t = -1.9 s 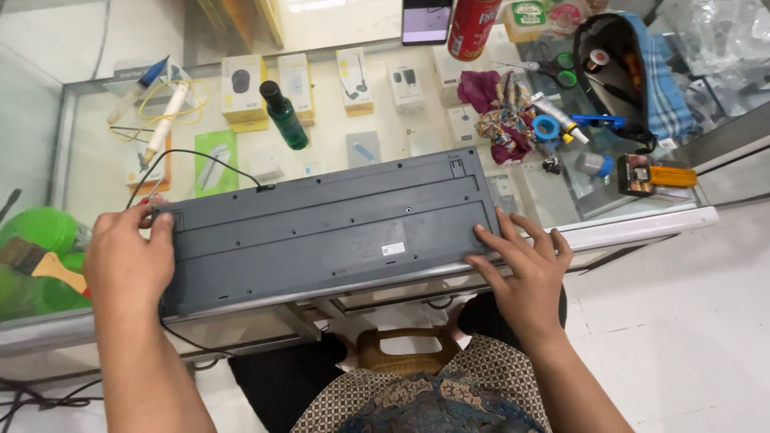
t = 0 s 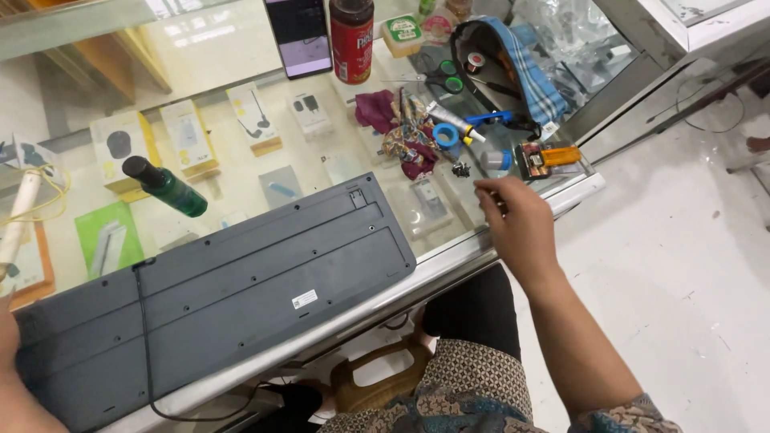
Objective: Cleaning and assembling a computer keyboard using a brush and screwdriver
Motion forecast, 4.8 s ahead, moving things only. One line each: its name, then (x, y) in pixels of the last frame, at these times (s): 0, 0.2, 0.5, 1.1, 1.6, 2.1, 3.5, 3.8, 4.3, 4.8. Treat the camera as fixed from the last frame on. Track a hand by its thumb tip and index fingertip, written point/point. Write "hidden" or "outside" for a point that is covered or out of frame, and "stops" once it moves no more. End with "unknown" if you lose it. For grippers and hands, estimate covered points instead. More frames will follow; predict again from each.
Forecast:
screwdriver with clear and red handle: hidden hidden hidden hidden hidden hidden outside (204, 278) (375, 130) (367, 128)
right hand: (475, 197)/(472, 186) (467, 173)/(469, 164) (470, 174)/(472, 169) (442, 165)/(444, 159) (371, 177)/(373, 174) (376, 172)/(368, 175) unknown

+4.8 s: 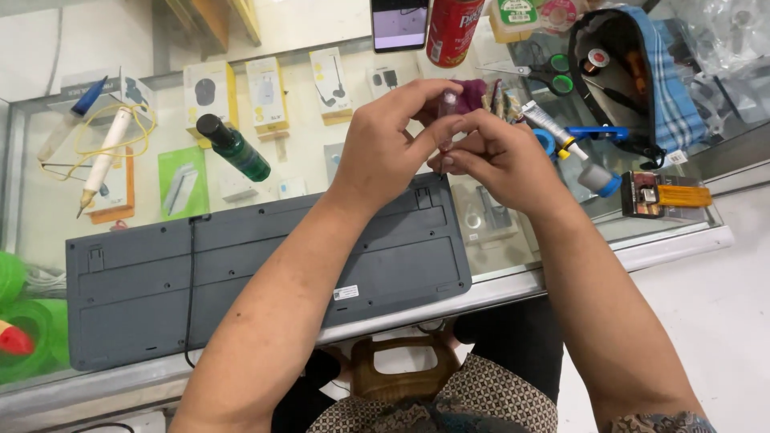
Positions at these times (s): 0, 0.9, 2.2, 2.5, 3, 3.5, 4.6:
screwdriver with clear and red handle: (446, 123) (449, 139) hidden hidden (459, 128) (459, 131) (452, 140)
left hand: (460, 116)/(458, 86) (450, 135)/(473, 112) (473, 130)/(489, 98) (483, 134)/(485, 126) (477, 131)/(481, 102) (461, 135)/(478, 118) (464, 162)/(442, 149)
right hand: (446, 155)/(444, 135) (444, 166)/(451, 154) (447, 162)/(454, 161) (436, 164)/(431, 128) (443, 170)/(442, 172) (442, 172)/(454, 174) (438, 170)/(449, 171)

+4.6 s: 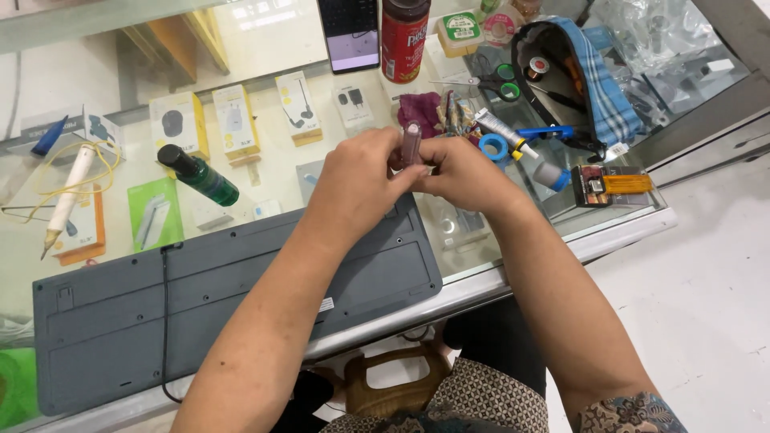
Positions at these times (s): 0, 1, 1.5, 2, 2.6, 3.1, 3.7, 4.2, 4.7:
screwdriver with clear and red handle: (409, 149) (406, 144) (422, 129) (419, 140) (405, 137) (161, 189) (185, 232) (177, 238) (177, 234)
left hand: (422, 169)/(400, 158) (410, 182)/(399, 177) (418, 183)/(408, 168) (414, 173)/(420, 78) (414, 163)/(396, 73) (228, 207)/(68, 122) (225, 242)/(119, 194) (205, 241)/(114, 195) (210, 244)/(117, 197)
right hand: (400, 179)/(411, 179) (398, 159)/(410, 140) (406, 140)/(429, 134) (632, 143)/(637, 127) (508, 195)/(510, 193) (500, 195)/(503, 197) (468, 201)/(455, 193) (488, 196)/(499, 178) (504, 194)/(504, 180)

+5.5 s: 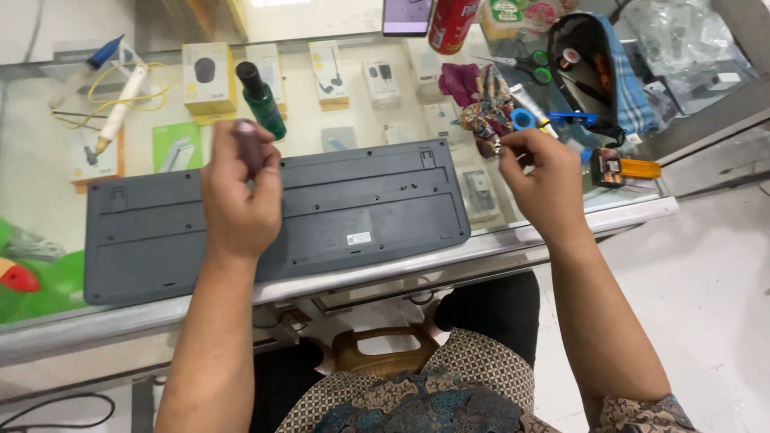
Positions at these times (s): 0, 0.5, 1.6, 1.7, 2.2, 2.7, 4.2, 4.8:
screwdriver with clear and red handle: (250, 149) (371, 172) (350, 160) (349, 162) (348, 161) (348, 161) (349, 163) (338, 157)
round magnet with black screws: (497, 147) (390, 170) (371, 163) (372, 163) (375, 161) (373, 162) (375, 170) (366, 164)
small silver metal piece: hidden hidden (490, 131) (516, 144) (510, 164) stops
left hand: (275, 165)/(271, 144) (382, 179)/(377, 164) (367, 168)/(369, 154) (367, 169)/(368, 154) (368, 167)/(370, 154) (366, 166)/(367, 154) (363, 166)/(365, 161) (361, 158)/(362, 158)
right hand: (502, 154)/(499, 144) (396, 169)/(394, 165) (497, 139)/(494, 129) (523, 149)/(520, 140) (534, 185)/(533, 180) (408, 183)/(401, 171) (387, 181)/(380, 159) (379, 174)/(376, 166)

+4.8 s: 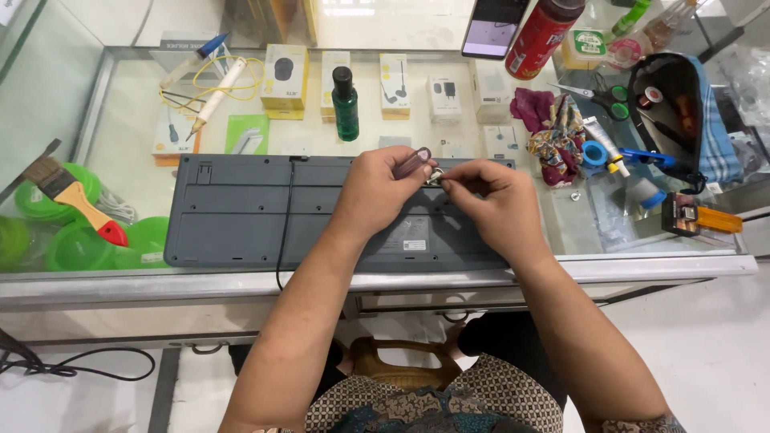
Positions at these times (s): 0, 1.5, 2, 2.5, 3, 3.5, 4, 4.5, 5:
screwdriver with clear and red handle: (409, 165) (417, 176) (423, 178) (421, 177) (415, 178) (412, 167) (431, 185) (512, 195) (349, 168)
round magnet with black screws: (434, 176) (439, 185) (441, 192) (448, 178) (446, 179) (450, 186) (454, 193) (534, 199) (600, 204)
left hand: (431, 169)/(431, 169) (427, 179)/(430, 175) (435, 182)/(438, 170) (444, 178)/(444, 164) (447, 179)/(446, 174) (432, 167)/(433, 153) (457, 183)/(464, 166) (529, 203)/(519, 188) (340, 153)/(357, 141)
right hand: (445, 187)/(444, 179) (455, 187)/(454, 185) (457, 192)/(451, 177) (451, 181)/(456, 167) (454, 176)/(450, 170) (462, 187)/(462, 179) (472, 212)/(479, 176) (530, 216)/(531, 207) (606, 203)/(605, 198)

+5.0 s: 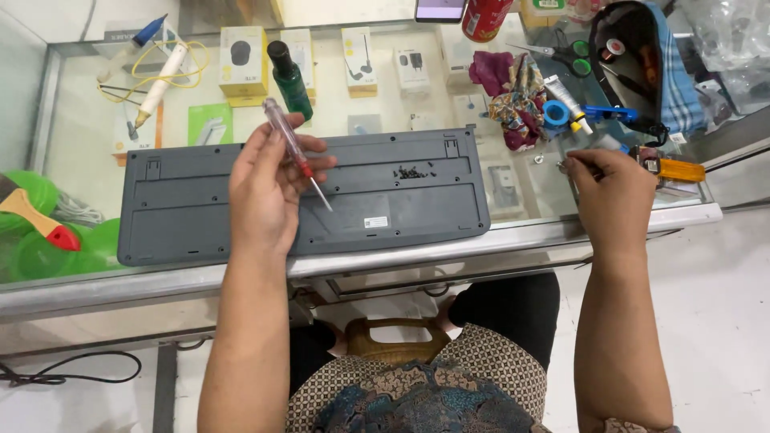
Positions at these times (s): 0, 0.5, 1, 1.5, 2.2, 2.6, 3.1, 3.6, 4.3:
screwdriver with clear and red handle: (295, 149) (315, 175) (318, 177) (319, 165) (385, 79) (384, 78) (386, 79) (405, 89) (397, 88)
left hand: (282, 134)/(301, 121) (311, 163)/(297, 155) (315, 162)/(304, 157) (320, 155)/(310, 148) (393, 74)/(386, 55) (391, 72)/(384, 55) (396, 77)/(388, 58) (412, 94)/(422, 50) (413, 79)/(414, 42)
right hand: (568, 164)/(568, 159) (443, 166)/(432, 164) (410, 141)/(413, 136) (401, 129)/(397, 130) (412, 135)/(402, 133) (411, 134)/(400, 133) (411, 134)/(400, 132) (415, 123)/(399, 114) (398, 124)/(398, 117)

